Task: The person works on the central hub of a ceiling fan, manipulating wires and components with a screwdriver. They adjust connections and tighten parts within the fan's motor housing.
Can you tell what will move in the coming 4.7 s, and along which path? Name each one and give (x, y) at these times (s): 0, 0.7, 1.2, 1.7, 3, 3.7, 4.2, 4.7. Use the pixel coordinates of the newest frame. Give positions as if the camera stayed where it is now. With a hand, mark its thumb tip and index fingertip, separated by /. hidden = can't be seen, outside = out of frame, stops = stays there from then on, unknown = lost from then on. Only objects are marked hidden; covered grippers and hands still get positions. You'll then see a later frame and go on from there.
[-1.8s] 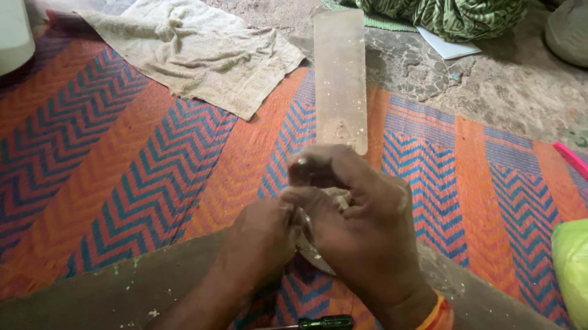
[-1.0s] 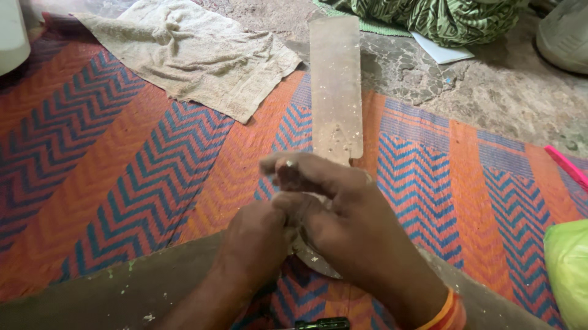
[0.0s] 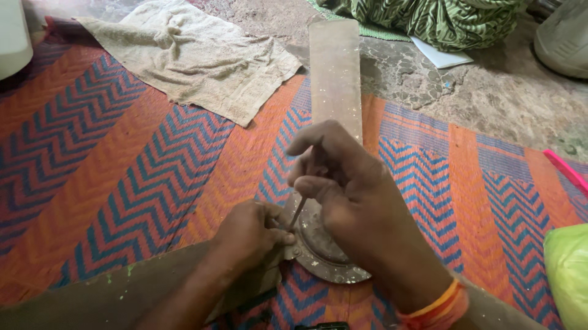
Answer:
red-handled screwdriver: (308, 182) (310, 179) (328, 200) (331, 195) (314, 213) (320, 209) (313, 215) (319, 211)
left hand: (292, 241)/(290, 230) (286, 240)/(287, 232) (294, 244)/(294, 242) (302, 247)/(296, 244) (306, 246)/(303, 235) (304, 250)/(300, 249) (305, 250)/(297, 252) (302, 245)/(301, 246)
right hand: (299, 183)/(293, 152) (291, 177)/(299, 141) (307, 207)/(319, 148) (313, 215)/(316, 146) (303, 220)/(306, 189) (307, 225)/(310, 186) (317, 234)/(294, 204) (307, 226)/(313, 200)

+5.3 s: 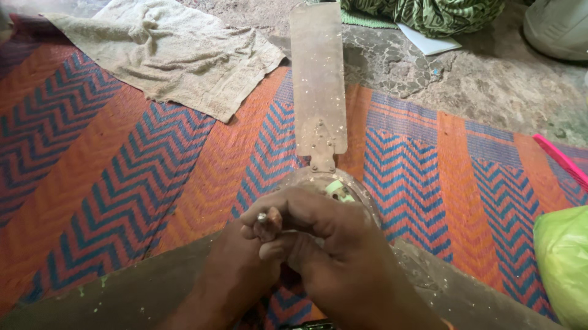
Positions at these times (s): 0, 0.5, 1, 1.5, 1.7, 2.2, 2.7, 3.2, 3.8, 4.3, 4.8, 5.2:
red-handled screwdriver: (270, 227) (273, 225) (276, 223) (278, 219) (277, 214) (287, 214) (420, 226) (432, 210) (430, 216) (429, 217) (414, 215) (419, 220)
left hand: (282, 221)/(279, 225) (280, 236)/(277, 241) (279, 221)/(279, 235) (285, 217)/(272, 261) (281, 216)/(270, 256) (281, 245)/(275, 241) (359, 271)/(352, 253) (365, 260)/(361, 250) (367, 262)/(364, 245) (367, 263)/(364, 250) (370, 264)/(365, 250) (368, 264)/(363, 256)
right hand: (279, 242)/(267, 230) (271, 239)/(267, 220) (274, 237)/(274, 218) (267, 232)/(272, 211) (271, 229)/(274, 210) (275, 231)/(281, 205) (400, 235)/(405, 181) (411, 218)/(412, 183) (414, 226)/(412, 195) (415, 229)/(413, 198) (414, 225)/(407, 216) (394, 231)/(406, 223)

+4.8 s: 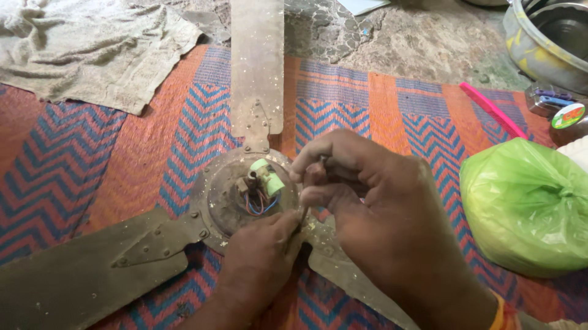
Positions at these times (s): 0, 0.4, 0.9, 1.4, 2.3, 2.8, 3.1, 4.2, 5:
red-handled screwdriver: (314, 178) (313, 182) (316, 178) (311, 175) (314, 140) (316, 150) (314, 152) (322, 159) (320, 157)
left hand: (305, 236)/(300, 222) (303, 236)/(299, 228) (303, 237)/(301, 220) (303, 234)/(301, 221) (305, 211)/(299, 205) (302, 212)/(294, 209) (301, 214)/(295, 212) (307, 217)/(297, 207) (304, 211)/(297, 211)
right hand: (317, 189)/(305, 180) (288, 199)/(300, 187) (306, 200)/(290, 173) (289, 192)/(287, 182) (296, 144)/(295, 118) (300, 156)/(300, 140) (305, 158)/(314, 140) (311, 155)/(297, 140) (309, 146)/(315, 134)

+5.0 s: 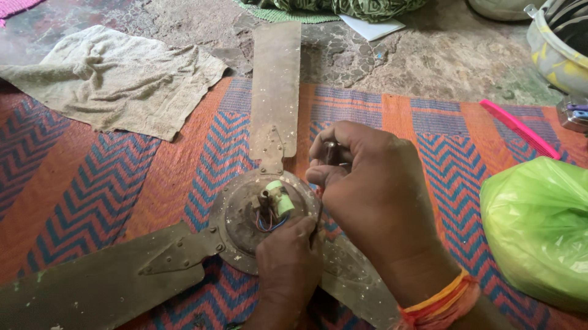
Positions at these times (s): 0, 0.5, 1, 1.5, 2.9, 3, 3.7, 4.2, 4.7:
red-handled screwdriver: (326, 179) (326, 181) (313, 192) (314, 185) (321, 200) (318, 205) (322, 211) (312, 175) (316, 180)
right hand: (316, 169)/(321, 159) (315, 172)/(317, 158) (292, 187)/(287, 192) (293, 181)/(293, 184) (326, 123)/(320, 171) (321, 123)/(316, 162) (325, 123)/(332, 183) (278, 175)/(311, 173) (309, 177)/(297, 165)

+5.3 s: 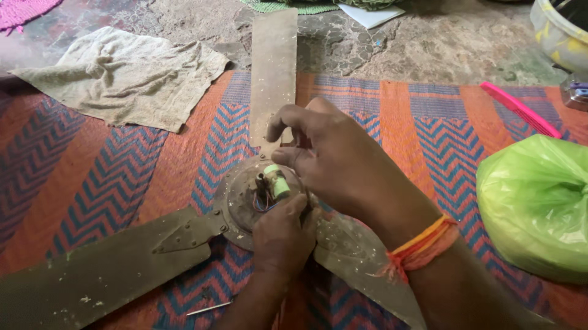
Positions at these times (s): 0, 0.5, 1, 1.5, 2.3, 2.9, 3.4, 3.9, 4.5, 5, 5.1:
red-handled screwdriver: (300, 151) (300, 146) (299, 171) (316, 156) (304, 160) (298, 146) (304, 157) (297, 151) (306, 156) (301, 157) (303, 147)
right hand: (277, 157)/(278, 139) (280, 151)/(279, 124) (273, 172)/(273, 138) (299, 147)/(292, 112) (297, 147)/(277, 115) (282, 155)/(281, 124) (294, 145)/(279, 109) (281, 153)/(267, 118) (290, 145)/(276, 104) (297, 144)/(271, 116) (287, 138)/(266, 106)

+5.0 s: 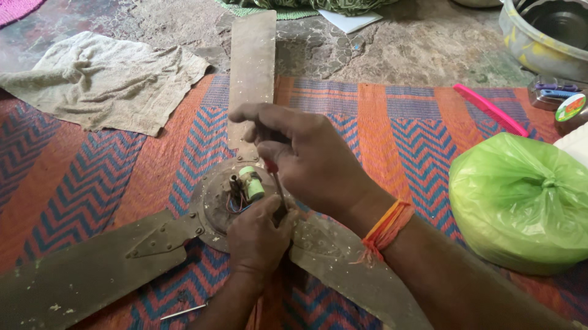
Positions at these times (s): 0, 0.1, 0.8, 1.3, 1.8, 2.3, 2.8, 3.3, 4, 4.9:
red-handled screwdriver: (269, 160) (269, 150) (272, 150) (267, 151) (270, 158) (271, 150) (265, 149) (267, 151) (267, 162) (264, 155)
left hand: (296, 213)/(283, 211) (296, 213)/(283, 207) (296, 215)/(283, 203) (294, 216)/(281, 205) (294, 217)/(284, 203) (295, 212)/(283, 207) (294, 215)/(282, 210) (296, 213)/(284, 203) (298, 212)/(282, 210) (286, 222)/(274, 221)
right hand: (266, 148)/(238, 121) (252, 142)/(231, 112) (263, 140)/(242, 110) (242, 157)/(240, 124) (263, 145)/(238, 111) (259, 141)/(238, 107) (249, 156)/(232, 115) (259, 149)/(236, 105) (257, 152)/(232, 115) (244, 166)/(226, 119)

